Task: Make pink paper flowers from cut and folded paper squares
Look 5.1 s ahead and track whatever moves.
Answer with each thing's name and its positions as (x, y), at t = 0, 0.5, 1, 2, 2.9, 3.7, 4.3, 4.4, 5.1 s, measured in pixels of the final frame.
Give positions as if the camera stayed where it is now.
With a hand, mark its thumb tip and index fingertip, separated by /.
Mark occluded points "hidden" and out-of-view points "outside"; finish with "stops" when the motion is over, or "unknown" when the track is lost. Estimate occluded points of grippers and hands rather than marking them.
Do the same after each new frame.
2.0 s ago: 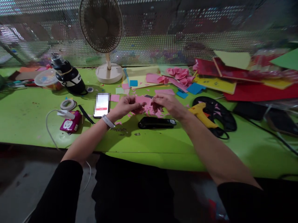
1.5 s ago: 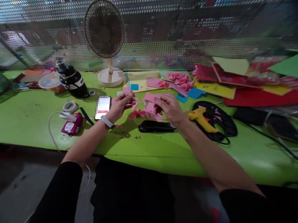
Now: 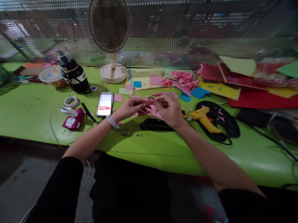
black-handled scissors: hidden hidden hidden hidden (171, 98) (171, 98) (166, 96) (167, 96) (173, 92)
left hand: (151, 106)/(150, 105) (151, 107)/(151, 107) (152, 106)/(150, 107) (150, 106)/(149, 107) (152, 106)/(147, 111) (147, 100)/(146, 103) (144, 99)/(145, 102) stops
right hand: (152, 101)/(153, 103) (152, 102)/(153, 104) (151, 102)/(152, 104) (151, 101)/(154, 102) (151, 102)/(155, 109) (152, 100)/(156, 105) (172, 104)/(168, 98) (172, 104)/(168, 98) (179, 97)/(179, 93)

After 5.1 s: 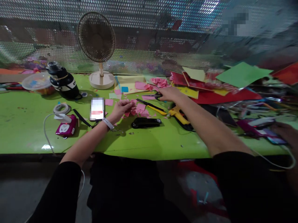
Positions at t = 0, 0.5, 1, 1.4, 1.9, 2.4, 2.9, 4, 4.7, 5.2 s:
black-handled scissors: (155, 95) (147, 104) (147, 110) (147, 110) (146, 110) (146, 111) (146, 111) (146, 111) (146, 110) (149, 104)
right hand: (160, 99)/(160, 96) (145, 112)/(149, 109) (144, 116)/(147, 113) (144, 117)/(147, 114) (143, 117)/(147, 114) (143, 116)/(148, 115) (142, 116)/(147, 115) (143, 117)/(148, 115) (143, 115)/(148, 115) (146, 107)/(151, 108)

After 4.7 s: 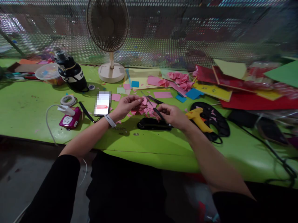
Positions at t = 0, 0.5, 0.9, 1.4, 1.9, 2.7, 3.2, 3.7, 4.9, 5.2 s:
black-handled scissors: (156, 110) (160, 102) (162, 102) (164, 102) (167, 100) (156, 107) (155, 109) stops
small pink paper piece: (144, 100) (142, 101) (138, 98) (133, 99) (133, 99) (133, 99) (133, 99) (133, 99) hidden hidden
pink paper rectangle: (163, 95) (163, 95) (163, 95) (163, 95) (163, 95) (163, 95) (163, 95) (168, 90) (148, 99) (148, 99)
left hand: (143, 100)/(143, 101) (138, 97)/(141, 100) (139, 97)/(138, 96) (131, 92)/(132, 90) (130, 99)/(133, 97) (130, 101)/(132, 99) (130, 98)/(132, 96) (129, 94)/(132, 91) (143, 95)/(147, 101) (150, 107)/(149, 103)
right hand: (150, 115)/(157, 115) (156, 105)/(163, 107) (163, 106)/(166, 107) (166, 105)/(169, 105) (166, 103)/(169, 104) (159, 112)/(160, 111) (165, 94)/(164, 91) (164, 89)/(168, 90) (149, 103)/(153, 105) (149, 103)/(153, 106)

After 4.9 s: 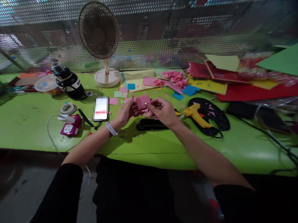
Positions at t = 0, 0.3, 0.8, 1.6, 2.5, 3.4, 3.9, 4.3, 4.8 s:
black-handled scissors: (153, 110) (153, 110) (153, 110) (153, 110) (153, 110) (153, 110) (153, 110) (154, 110) (153, 102)
pink paper rectangle: (143, 102) (143, 102) (143, 103) (147, 106) (145, 103) (147, 99) (138, 98) (139, 99) (134, 98)
left hand: (139, 98)/(143, 103) (146, 109)/(145, 105) (146, 109)/(146, 106) (148, 111)/(147, 109) (147, 109)/(145, 109) (143, 102)/(140, 104) (140, 103)/(135, 103) (141, 105)/(135, 103) (139, 102)/(135, 102)
right hand: (145, 106)/(149, 107) (145, 106)/(150, 108) (144, 107)/(150, 108) (147, 102)/(153, 106) (145, 107)/(149, 111) (150, 102)/(155, 108) (158, 115)/(158, 111) (160, 116)/(163, 115) (149, 111)/(156, 107)

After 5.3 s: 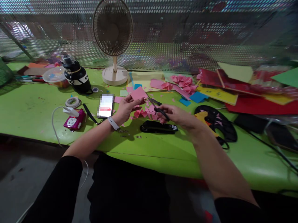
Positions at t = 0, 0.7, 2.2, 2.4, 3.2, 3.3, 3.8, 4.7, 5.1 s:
pink paper rectangle: (139, 95) (138, 95) (139, 95) (138, 95) (138, 95) (138, 95) (138, 95) (140, 98) (139, 104)

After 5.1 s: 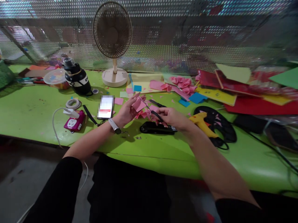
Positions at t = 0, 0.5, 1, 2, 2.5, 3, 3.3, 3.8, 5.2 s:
black-handled scissors: (152, 111) (152, 113) (160, 104) (160, 110) (159, 113) stops
pink paper rectangle: (139, 105) (139, 104) (138, 102) (143, 107) (134, 99) (136, 104) (136, 104) (136, 104) hidden
thin pink paper strip: hidden hidden hidden (150, 109) (155, 106) (156, 107) (160, 105) (154, 105) (153, 105)
left hand: (140, 97)/(141, 94) (141, 103)/(140, 95) (139, 102)/(138, 92) (147, 106)/(148, 97) (138, 100)/(140, 93) (134, 106)/(132, 105) (133, 121)/(128, 120) (135, 117)/(135, 119) (149, 110)/(148, 110)
right hand: (149, 116)/(154, 119) (147, 117)/(152, 120) (157, 109)/(160, 112) (148, 111)/(149, 115) (154, 106)/(158, 110) (154, 107)/(158, 110) (159, 105)/(161, 108) (153, 108)/(156, 110) (153, 107)/(156, 108)

